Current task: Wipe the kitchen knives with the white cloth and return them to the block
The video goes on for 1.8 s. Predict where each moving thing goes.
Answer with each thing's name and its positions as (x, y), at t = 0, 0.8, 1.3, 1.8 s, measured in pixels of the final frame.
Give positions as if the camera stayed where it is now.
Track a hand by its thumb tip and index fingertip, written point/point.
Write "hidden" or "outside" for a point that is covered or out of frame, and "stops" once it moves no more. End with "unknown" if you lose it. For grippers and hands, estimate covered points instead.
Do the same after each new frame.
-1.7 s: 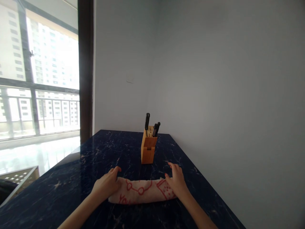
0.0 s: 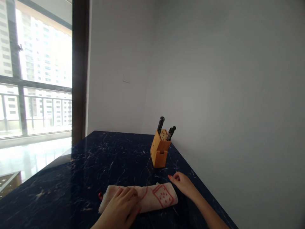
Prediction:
white cloth with red pattern: (139, 198) (142, 195) (125, 200) (129, 193)
left hand: (139, 207)/(144, 205) (142, 210)/(148, 203) (106, 188)/(110, 192) (101, 180)/(106, 179)
right hand: (170, 176)/(173, 179) (162, 174)/(164, 174) (129, 175)/(129, 167) (98, 202)/(107, 187)

